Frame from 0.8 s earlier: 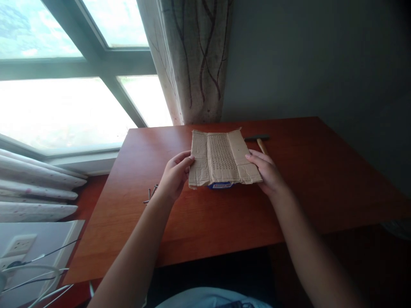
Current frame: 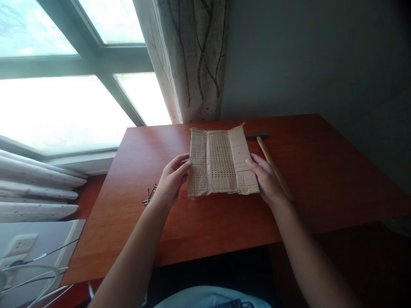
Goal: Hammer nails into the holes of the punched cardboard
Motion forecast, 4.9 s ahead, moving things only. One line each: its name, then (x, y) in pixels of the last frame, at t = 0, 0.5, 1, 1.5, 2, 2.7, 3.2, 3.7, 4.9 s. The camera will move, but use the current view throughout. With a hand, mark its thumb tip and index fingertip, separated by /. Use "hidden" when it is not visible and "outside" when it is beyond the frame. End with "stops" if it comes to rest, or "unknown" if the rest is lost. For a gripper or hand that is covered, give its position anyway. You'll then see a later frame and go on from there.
punched cardboard sheet: (222, 162) (220, 160) (217, 159) (216, 160) (217, 159) (217, 161) (216, 156) stops
left hand: (195, 162)/(196, 157) (218, 193)/(223, 185) (217, 195)/(225, 188) (218, 195)/(224, 185) (215, 193)/(224, 185) (198, 176)/(197, 176) (198, 170)/(197, 169) (189, 170)/(185, 164) (213, 187)/(222, 180)
right hand: (245, 160)/(239, 155) (241, 161)/(235, 157) (240, 159)/(233, 159) (232, 193)/(226, 182) (239, 188)/(225, 181) (245, 165)/(241, 160) (244, 158)/(239, 153) (252, 159)/(248, 152) (238, 181)/(226, 176)

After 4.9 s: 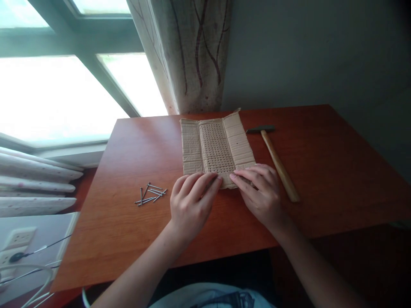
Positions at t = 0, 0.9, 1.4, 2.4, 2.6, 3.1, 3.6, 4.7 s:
wooden-handled hammer: (277, 161) (277, 161) (277, 160) (343, 103) (354, 138) (335, 134) (352, 149) (357, 155)
steel nail: (142, 195) (142, 195) (142, 195) (142, 195) (142, 195) (142, 195) hidden (137, 187)
left hand: (213, 188)/(223, 181) (215, 188)/(223, 182) (214, 188)/(223, 183) (214, 189)/(222, 183) (214, 189)/(222, 183) (223, 209)/(222, 191) (143, 184)/(141, 183) (140, 188)/(134, 196)
right hand: (241, 182)/(228, 178) (242, 186)/(230, 180) (272, 167)/(277, 154) (292, 140)/(293, 144) (300, 133)/(291, 154) (290, 139)/(283, 160) (296, 144)/(292, 165) (297, 146)/(292, 169)

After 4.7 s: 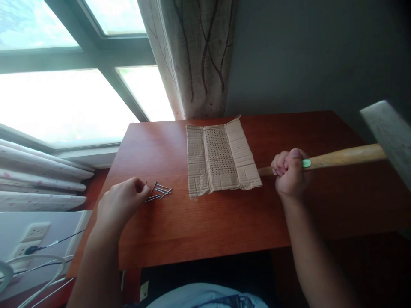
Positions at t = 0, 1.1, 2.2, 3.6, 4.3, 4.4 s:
wooden-handled hammer: (345, 157) (353, 157) (348, 154) (283, 171) (282, 170) (279, 173)
steel nail: (146, 185) (234, 166) (233, 169) stops
left hand: (148, 187)/(142, 193) (233, 168)/(234, 169) (231, 171)/(235, 171) (233, 173)/(233, 174) stops
right hand: (293, 150)/(290, 171) (298, 148)/(292, 170) (299, 146)/(291, 168) (285, 188)/(309, 202) stops

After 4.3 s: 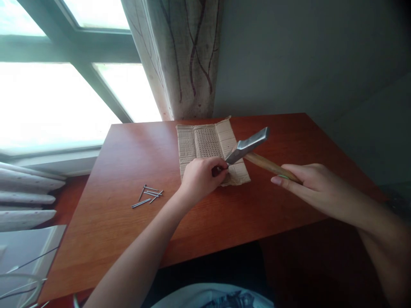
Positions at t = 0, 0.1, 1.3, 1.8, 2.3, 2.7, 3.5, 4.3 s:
wooden-handled hammer: (267, 165) (265, 168) (265, 173) (265, 173) (311, 150) (322, 147) (298, 132) (300, 135)
left hand: (223, 172)/(224, 173) (223, 172)/(222, 174) (213, 178)/(213, 171) (214, 178)/(213, 172) (213, 178)/(213, 172) (213, 178)/(213, 172) (143, 190)/(140, 191) (137, 205)/(140, 206)
right hand: (269, 180)/(291, 191) (268, 182)/(291, 193) (268, 186)/(285, 197) (265, 186)/(282, 197) (284, 161)/(295, 179) (284, 142)/(281, 166) (266, 136)/(269, 159) (267, 138)/(269, 160)

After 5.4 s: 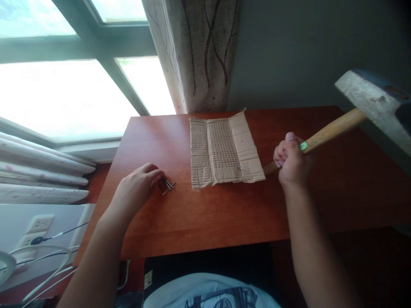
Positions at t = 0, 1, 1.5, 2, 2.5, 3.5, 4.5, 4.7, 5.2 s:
bunch of steel nails: (166, 185) (167, 185) (169, 185) (171, 185) (174, 194) hidden (173, 182) stops
left hand: (161, 176)/(163, 178) (168, 185)/(171, 186) (171, 185)/(174, 185) (171, 185)/(167, 189) (182, 204)/(177, 189) (189, 180)/(191, 176) (171, 189)/(166, 195) (170, 198)/(166, 202) (173, 189)/(170, 193)

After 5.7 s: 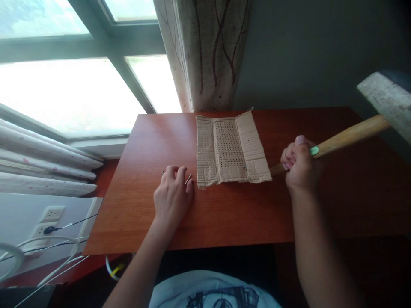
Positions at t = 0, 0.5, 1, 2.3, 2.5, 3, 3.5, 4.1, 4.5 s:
steel nail: (164, 176) (164, 176) (164, 176) (165, 178) (168, 183) (169, 183) (169, 174) (164, 178) (184, 153)
left hand: (189, 179)/(186, 174) (183, 171)/(181, 173) (178, 177)/(159, 166) (169, 178)/(167, 180) (173, 184)/(167, 184) (171, 184)/(166, 185) (171, 173)/(168, 178) (164, 180)/(162, 182) (184, 159)/(184, 155)

